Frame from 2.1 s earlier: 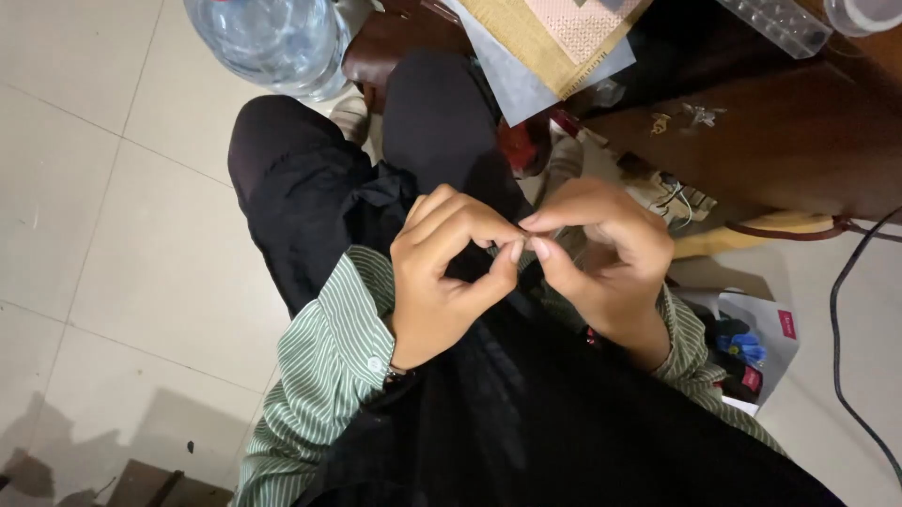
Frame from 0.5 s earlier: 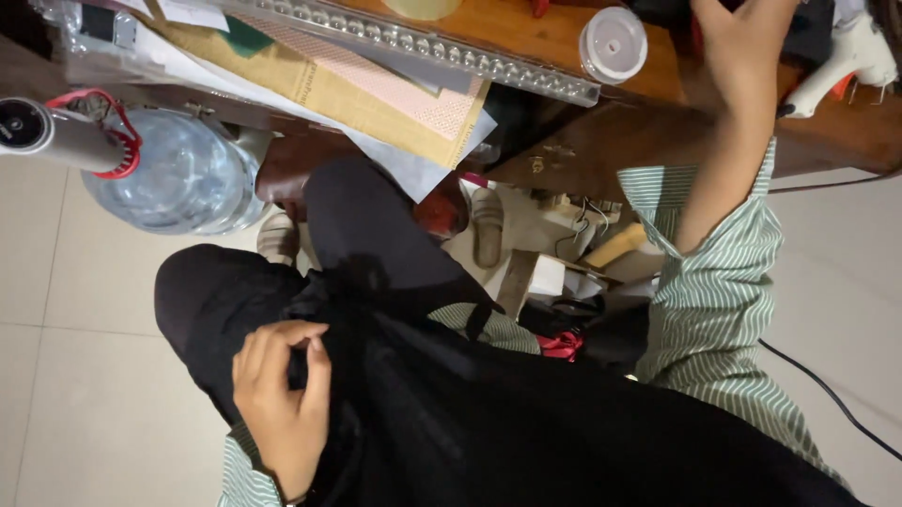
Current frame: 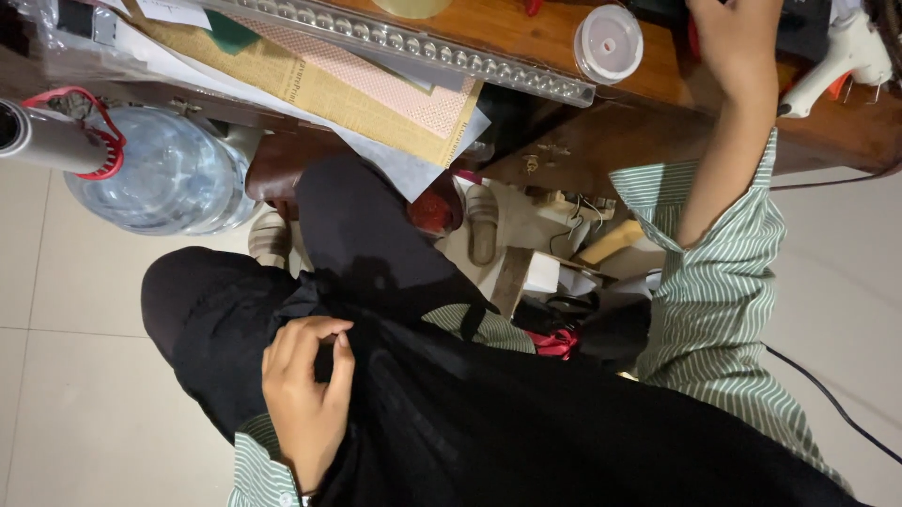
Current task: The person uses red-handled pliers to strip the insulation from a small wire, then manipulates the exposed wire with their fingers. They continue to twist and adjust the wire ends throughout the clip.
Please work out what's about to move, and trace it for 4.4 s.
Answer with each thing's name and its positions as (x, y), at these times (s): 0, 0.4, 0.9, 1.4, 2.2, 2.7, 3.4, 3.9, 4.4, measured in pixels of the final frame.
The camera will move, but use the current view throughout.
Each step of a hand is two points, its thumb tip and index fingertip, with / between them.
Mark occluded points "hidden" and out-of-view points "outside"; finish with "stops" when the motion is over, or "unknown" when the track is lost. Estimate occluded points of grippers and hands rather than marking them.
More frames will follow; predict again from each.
red-handled cutting pliers: (534, 6) (534, 6) (534, 6) (534, 6) (534, 6) outside (633, 74) (530, 152) (533, 149)
left hand: (339, 339)/(350, 332) (341, 333)/(349, 324) (361, 331)/(365, 324) (436, 267)/(437, 258) (514, 56)/(513, 57) (502, 57)/(510, 53) (505, 80)/(508, 60) (510, 84)/(511, 82) (513, 99)/(521, 91)

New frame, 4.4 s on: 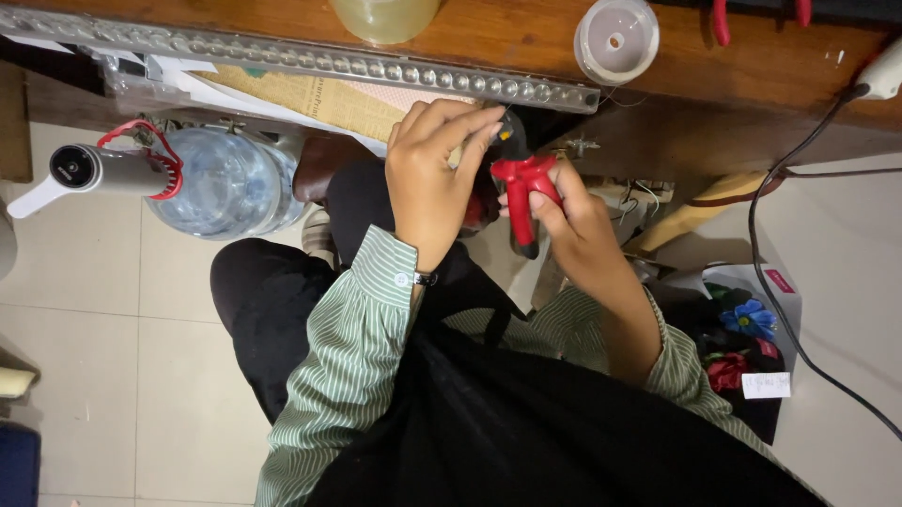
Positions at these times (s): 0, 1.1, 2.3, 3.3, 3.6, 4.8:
small thin wire: (499, 121) (491, 133) (483, 129) (493, 143) (492, 138) (497, 132)
left hand: (493, 124)/(499, 117) (482, 131)/(483, 140) (472, 124)/(483, 151) (486, 142)/(489, 146) (475, 135)/(466, 143) (482, 128)/(482, 137)
right hand: (521, 195)/(516, 190) (532, 199)/(523, 173) (535, 200)/(524, 179) (536, 203)/(532, 177) (527, 204)/(543, 188) (535, 198)/(546, 185)

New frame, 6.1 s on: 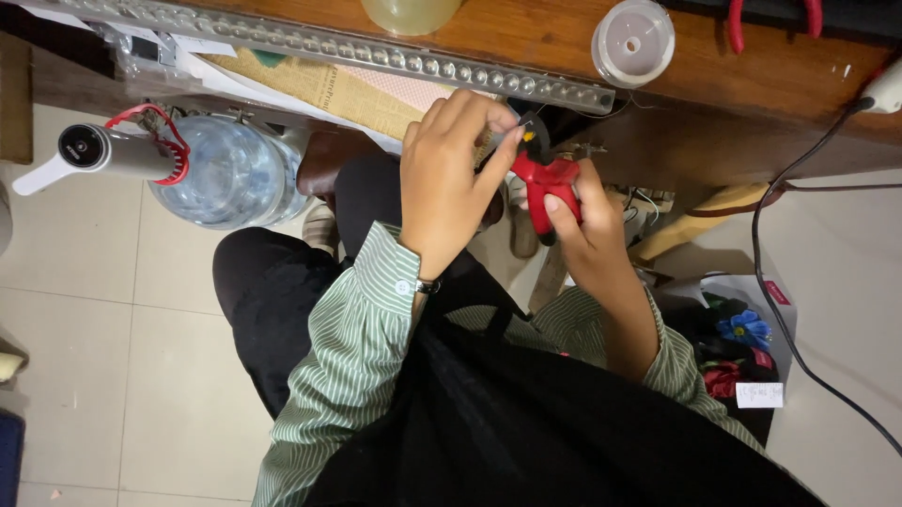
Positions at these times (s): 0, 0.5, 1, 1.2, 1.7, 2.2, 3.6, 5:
left hand: (515, 131)/(508, 137) (511, 133)/(507, 139) (516, 134)/(512, 131) (521, 132)/(520, 139) (523, 129)/(521, 138) (522, 133)/(523, 139) (520, 138)/(521, 143) (516, 147)/(508, 162)

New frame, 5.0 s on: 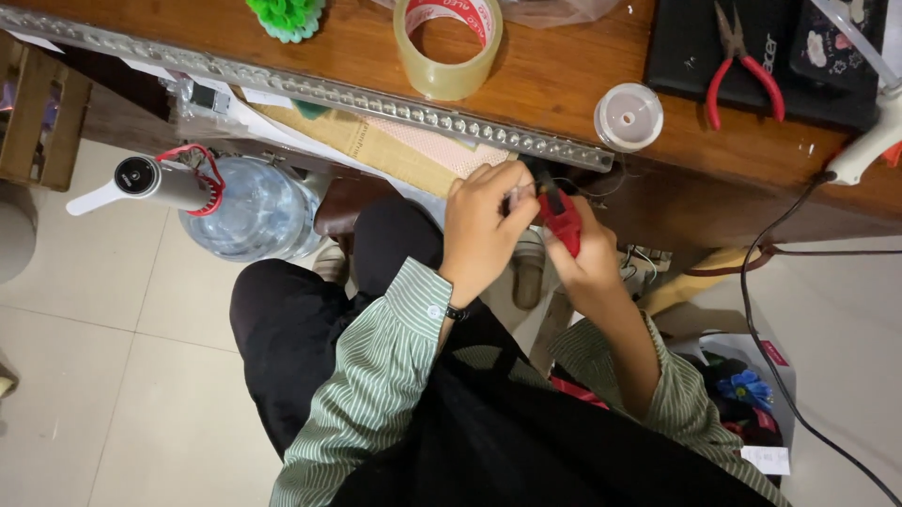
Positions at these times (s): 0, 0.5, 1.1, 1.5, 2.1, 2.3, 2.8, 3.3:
red-handled cutting pliers: (560, 215) (565, 195) (518, 241) (422, 205) (332, 245) (319, 278) stops
small thin wire: hidden (518, 197) hidden hidden hidden (197, 392) (224, 472) (224, 479)
left hand: (532, 192)/(525, 204) (506, 184)/(515, 195) (393, 281)/(394, 273) (332, 345)/(335, 344) (195, 425)/(205, 397) (203, 431)/(219, 395) (221, 487)/(205, 489) (229, 499)/(222, 474)
right hand: (552, 231)/(553, 221) (563, 209)/(534, 193) (556, 237)/(530, 237) (567, 90)/(546, 90) (591, 99)/(614, 91) (618, 93)/(624, 92) (223, 438)/(213, 451) (212, 465)/(219, 460)

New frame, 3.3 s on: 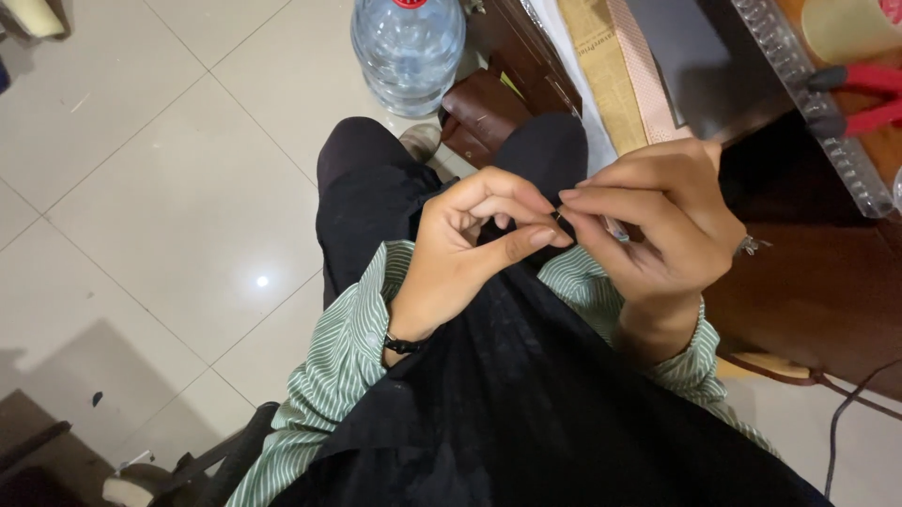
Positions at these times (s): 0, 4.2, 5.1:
left hand: (554, 234)/(545, 210) (435, 242)/(436, 223) (479, 222)/(470, 216)

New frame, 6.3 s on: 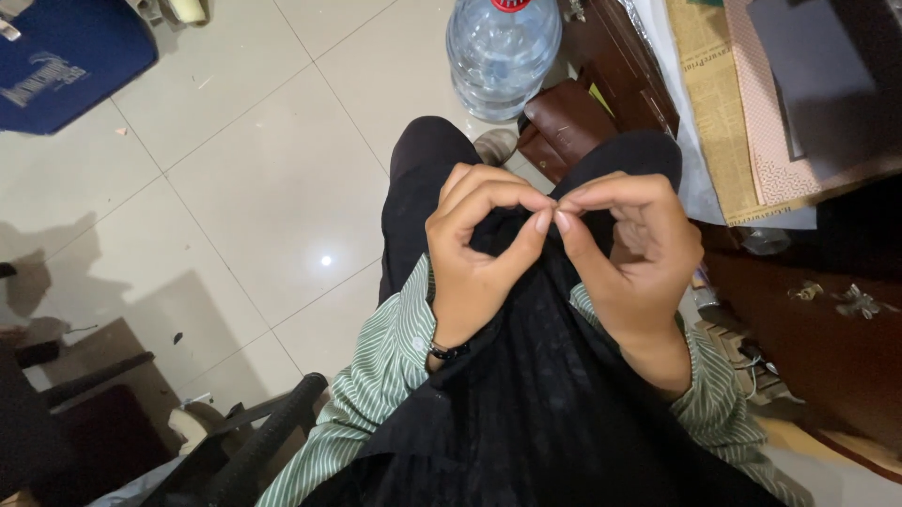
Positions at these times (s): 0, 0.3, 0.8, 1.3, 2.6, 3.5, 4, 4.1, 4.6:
left hand: (550, 206)/(547, 211) (545, 205)/(540, 216) (524, 186)/(518, 185) (432, 242)/(423, 242) (418, 250)/(421, 259) (414, 242)/(414, 244) (409, 248)/(408, 246) (411, 247)/(411, 245) (396, 233)/(397, 231)
right hand: (559, 207)/(581, 202) (566, 207)/(572, 195) (540, 172)/(538, 167) (444, 223)/(447, 226) (439, 223)/(443, 228) (435, 216)/(438, 219) (427, 224)/(430, 229) (432, 218)/(436, 224) (430, 208)/(431, 212)

